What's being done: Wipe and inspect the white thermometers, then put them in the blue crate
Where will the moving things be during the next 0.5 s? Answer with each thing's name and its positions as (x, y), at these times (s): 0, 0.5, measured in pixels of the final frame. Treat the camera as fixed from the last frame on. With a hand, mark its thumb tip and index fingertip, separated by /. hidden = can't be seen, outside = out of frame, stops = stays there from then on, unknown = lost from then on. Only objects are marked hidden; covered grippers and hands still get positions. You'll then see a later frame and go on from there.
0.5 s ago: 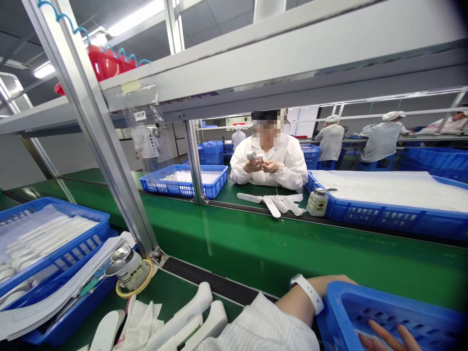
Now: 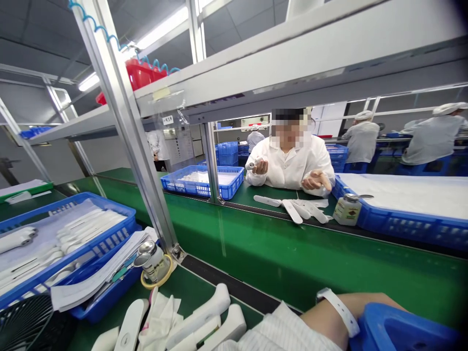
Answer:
left hand: (426, 322)/(413, 328) (314, 301)/(328, 321)

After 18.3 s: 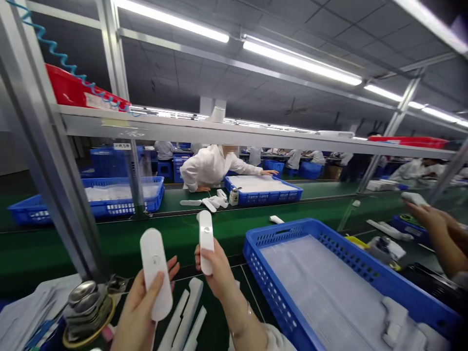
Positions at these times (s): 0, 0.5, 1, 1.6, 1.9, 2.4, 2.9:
white thermometer: (156, 273) (169, 306) (164, 298) (188, 301) (179, 299) (198, 289) (192, 299)
white thermometer: (206, 242) (206, 260) (206, 285) (220, 309) (211, 295) (221, 282) (224, 289)
left hand: (163, 265)/(163, 259) (172, 295)/(170, 277) (192, 304)/(179, 275) (212, 330)/(198, 287) (195, 300)/(181, 268) (216, 325)/(193, 270) (178, 307)/(186, 276)

